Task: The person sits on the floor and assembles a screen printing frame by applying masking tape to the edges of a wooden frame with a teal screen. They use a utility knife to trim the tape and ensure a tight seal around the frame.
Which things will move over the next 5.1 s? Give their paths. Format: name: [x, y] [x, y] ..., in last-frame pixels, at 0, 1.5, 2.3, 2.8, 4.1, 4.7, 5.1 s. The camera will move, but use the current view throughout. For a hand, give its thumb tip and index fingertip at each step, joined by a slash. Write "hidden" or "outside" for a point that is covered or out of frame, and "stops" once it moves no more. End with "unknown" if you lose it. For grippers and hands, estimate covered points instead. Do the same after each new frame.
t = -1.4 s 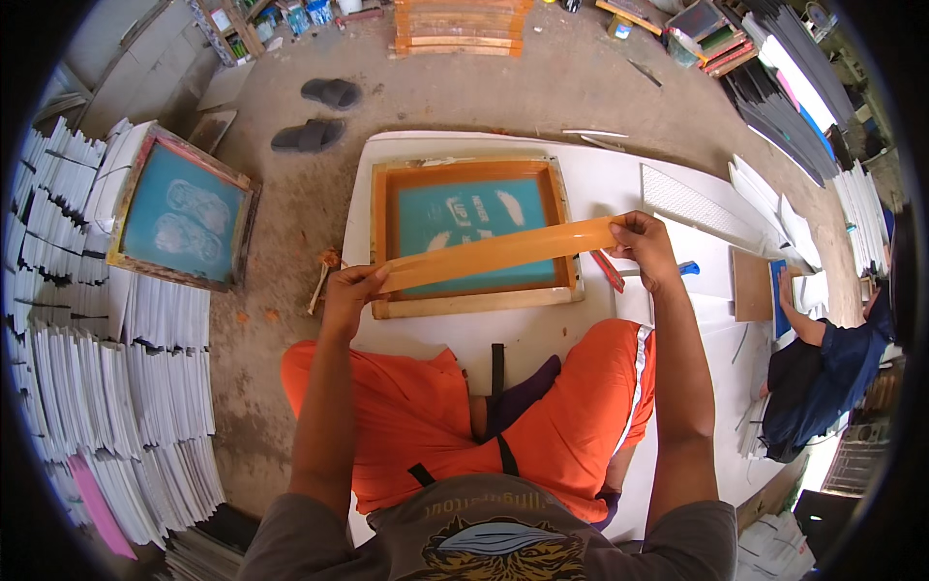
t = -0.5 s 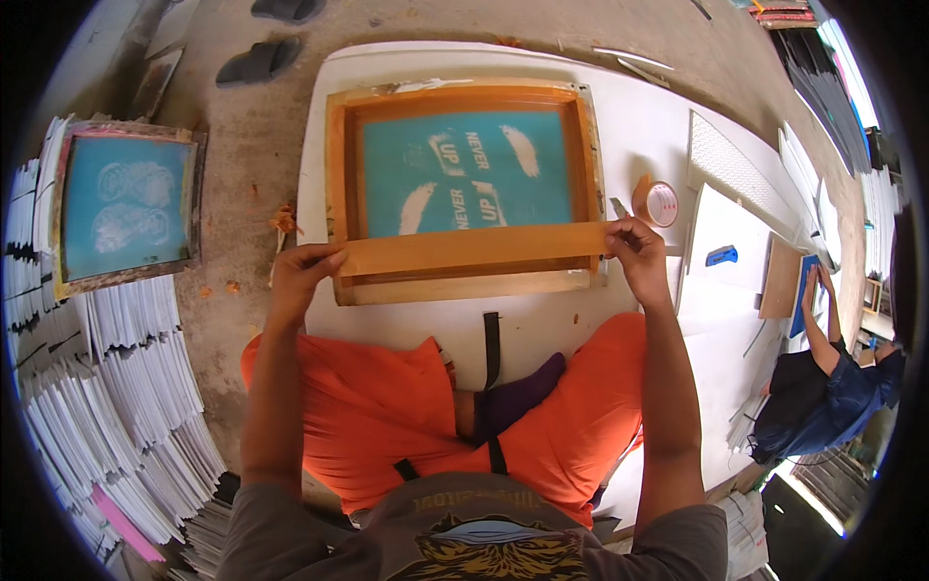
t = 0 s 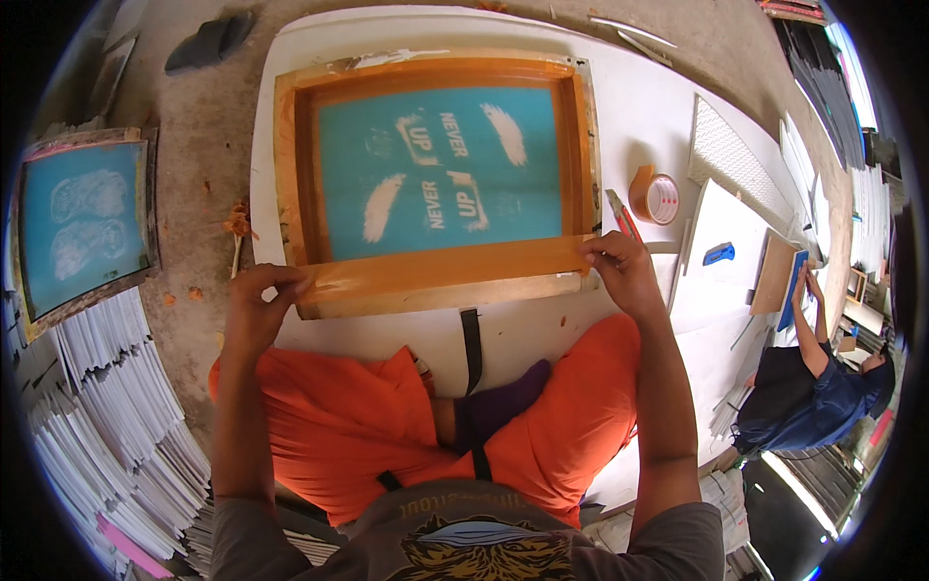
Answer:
long strip of brown tape: [447, 266] [446, 279] [445, 282] [447, 283] [448, 286] stops
left hand: [301, 281]/[298, 273] [319, 292]/[318, 280] [317, 293]/[318, 284] [319, 292]/[321, 288] [318, 298]/[320, 297] stops
right hand: [594, 256]/[586, 251] [596, 266]/[582, 258] [586, 269]/[571, 261] [586, 272]/[569, 265] [586, 274]/[571, 270] [595, 279]/[572, 273] [581, 280]/[573, 265]

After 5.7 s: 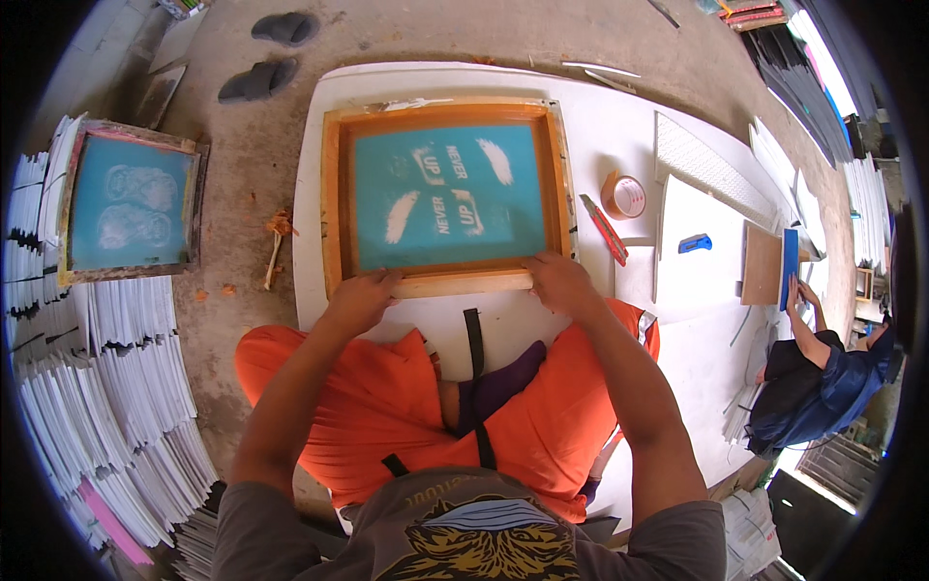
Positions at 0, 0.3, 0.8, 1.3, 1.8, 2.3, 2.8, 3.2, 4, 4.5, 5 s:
left hand: [393, 305]/[395, 274] [428, 304]/[426, 273] [425, 305]/[414, 276] [419, 307]/[411, 273] [396, 324]/[358, 282] [356, 297]/[346, 267] [373, 297]/[369, 276] [373, 295]/[367, 275] [375, 298]/[365, 276] [369, 299]/[360, 276] [359, 266]/[321, 248]
right hand: [536, 288]/[527, 264] [521, 286]/[513, 276] [473, 294]/[472, 276] [473, 292]/[470, 259] [470, 299]/[473, 260] [475, 303]/[474, 261] [448, 312]/[446, 264] [482, 291]/[509, 257] [512, 270]/[530, 276] [505, 282]/[516, 274] [545, 265]/[574, 262]

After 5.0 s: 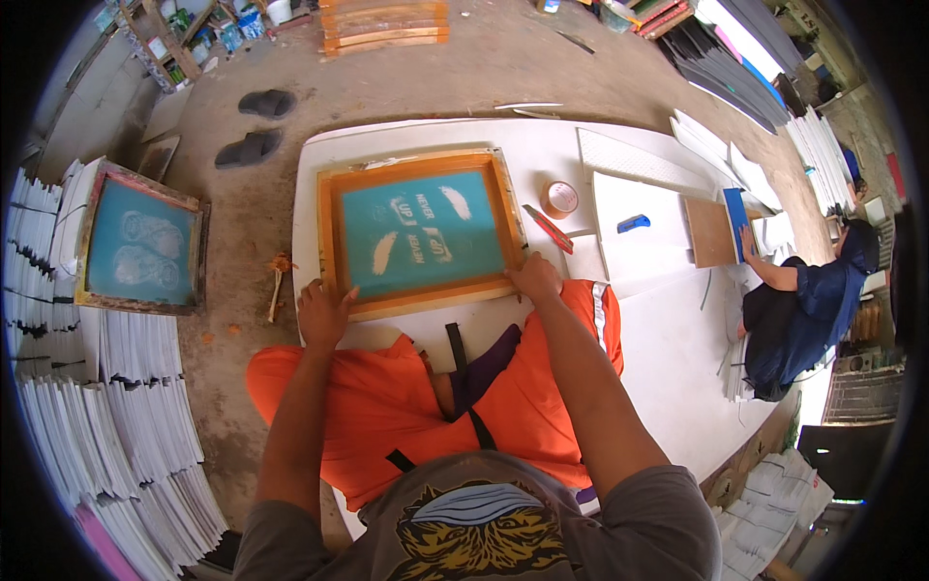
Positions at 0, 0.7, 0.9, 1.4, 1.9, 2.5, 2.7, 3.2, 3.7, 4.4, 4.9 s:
left hand: [351, 292]/[317, 281] [348, 292]/[332, 302] [347, 297]/[329, 301] [341, 288]/[332, 295] [333, 284]/[326, 291] [330, 280]/[327, 281] [331, 285]/[327, 285] stops
right hand: [508, 271]/[533, 266] [518, 267]/[538, 264] [512, 272]/[534, 261] [520, 261]/[532, 245] [516, 253]/[521, 242] [428, 284]/[443, 290] [367, 302]/[375, 302] [437, 267]/[463, 292] [416, 309]/[434, 297] [352, 309]/[369, 311] [472, 282]/[489, 295]

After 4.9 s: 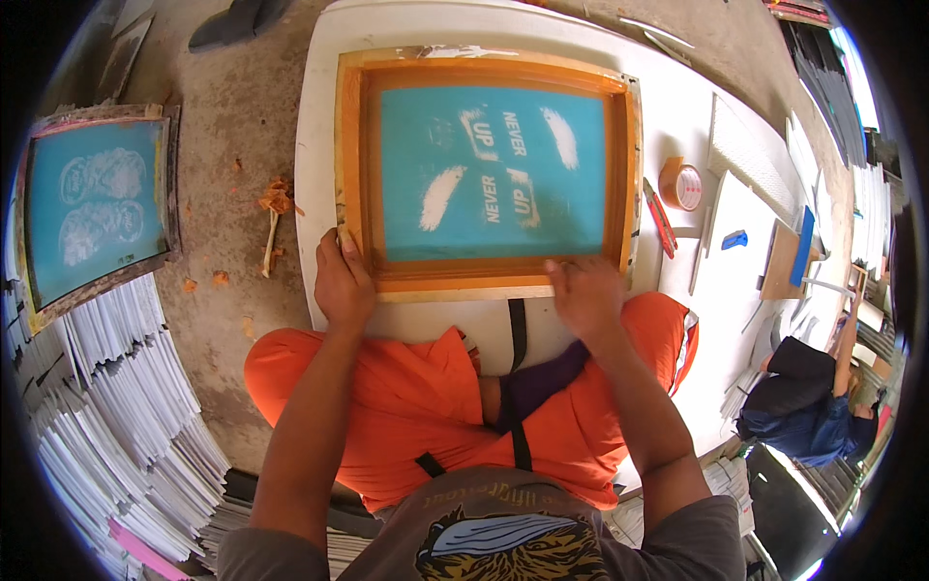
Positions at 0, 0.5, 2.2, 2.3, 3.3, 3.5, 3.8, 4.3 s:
long strip of brown tape: [493, 280] [497, 283] [512, 292] stops
wooden frame with teal lettered screen: [492, 173] [498, 173] [486, 154] [483, 154] [491, 155] [496, 159] [501, 166] [501, 166]
roll of brown tape: [681, 184] [681, 184] [681, 184] [681, 184] [681, 184] [681, 184] [685, 188] [683, 340]
left hand: [347, 241]/[335, 227] [347, 238]/[337, 228] [351, 228]/[329, 206] [355, 227]/[329, 206] [360, 233]/[328, 213] [359, 238]/[324, 220] [361, 247]/[324, 229] [590, 247]/[590, 220]
right hand: [552, 264]/[565, 279] [380, 281]/[409, 286] [605, 220]/[610, 218] [605, 219]/[610, 217] [616, 219]/[624, 211] [639, 192]/[655, 181] [651, 182]/[663, 176] [682, 304]/[683, 288]

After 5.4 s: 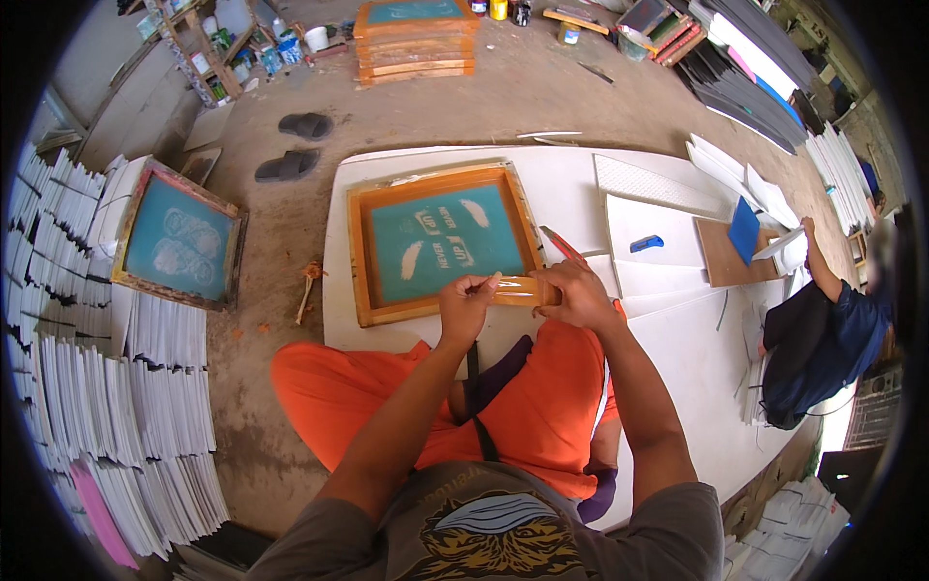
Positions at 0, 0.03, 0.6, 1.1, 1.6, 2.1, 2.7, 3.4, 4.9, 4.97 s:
roll of brown tape: [546, 292] [548, 291] [522, 317] [514, 327] [527, 337] stops
red utility knife: [563, 247] [563, 247] [563, 247] [563, 247] [563, 247] [566, 235] [514, 346] [507, 346] [566, 246] [562, 246]
short piece of brown tape: [511, 289] [513, 289] [493, 315] [484, 321] [491, 337] [496, 343] [494, 337] [492, 337] [369, 304] [358, 298]
left hand: [497, 276]/[495, 283] [499, 276]/[497, 283] [477, 302]/[474, 310] [465, 308]/[463, 317] [473, 329]/[472, 332] [482, 338]/[480, 338] [482, 328]/[482, 329] [482, 328]/[481, 329] [368, 297]/[368, 299] [358, 292]/[357, 293]
right hand: [542, 311]/[538, 274] [543, 310]/[539, 274] [518, 327]/[514, 303] [508, 322]/[505, 313] [543, 276]/[545, 275] [572, 251]/[581, 248] [521, 367]/[522, 335] [515, 367]/[516, 337] [563, 255]/[576, 250] [552, 259]/[567, 256]

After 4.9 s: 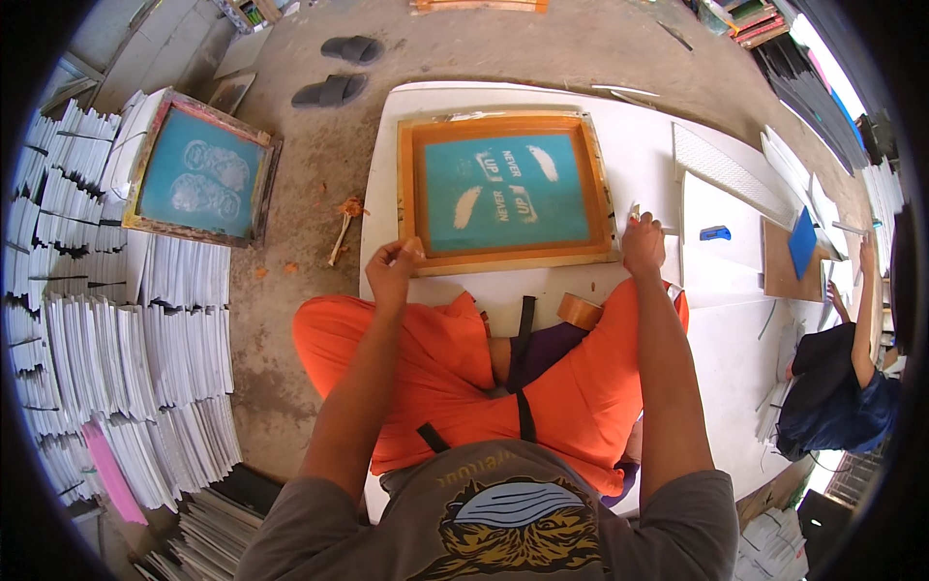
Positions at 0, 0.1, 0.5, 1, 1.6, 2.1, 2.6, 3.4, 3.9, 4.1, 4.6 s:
red utility knife: [636, 218] [632, 216] [631, 227] [629, 240] stops
short piece of brown tape: [414, 251] [401, 243] [426, 243] [434, 254] [441, 262] stops
left hand: [413, 243]/[412, 244] [402, 236]/[401, 237] [413, 239]/[414, 237] [424, 247]/[426, 244] [431, 255]/[429, 256] [432, 258]/[429, 263] [425, 252]/[424, 264] stops
right hand: [629, 225]/[642, 222] [617, 226]/[632, 227] [608, 215]/[623, 212] [440, 246]/[446, 256] [447, 256]/[454, 256] [446, 258]/[453, 260] [448, 256]/[456, 257] [442, 261]/[450, 262] stops

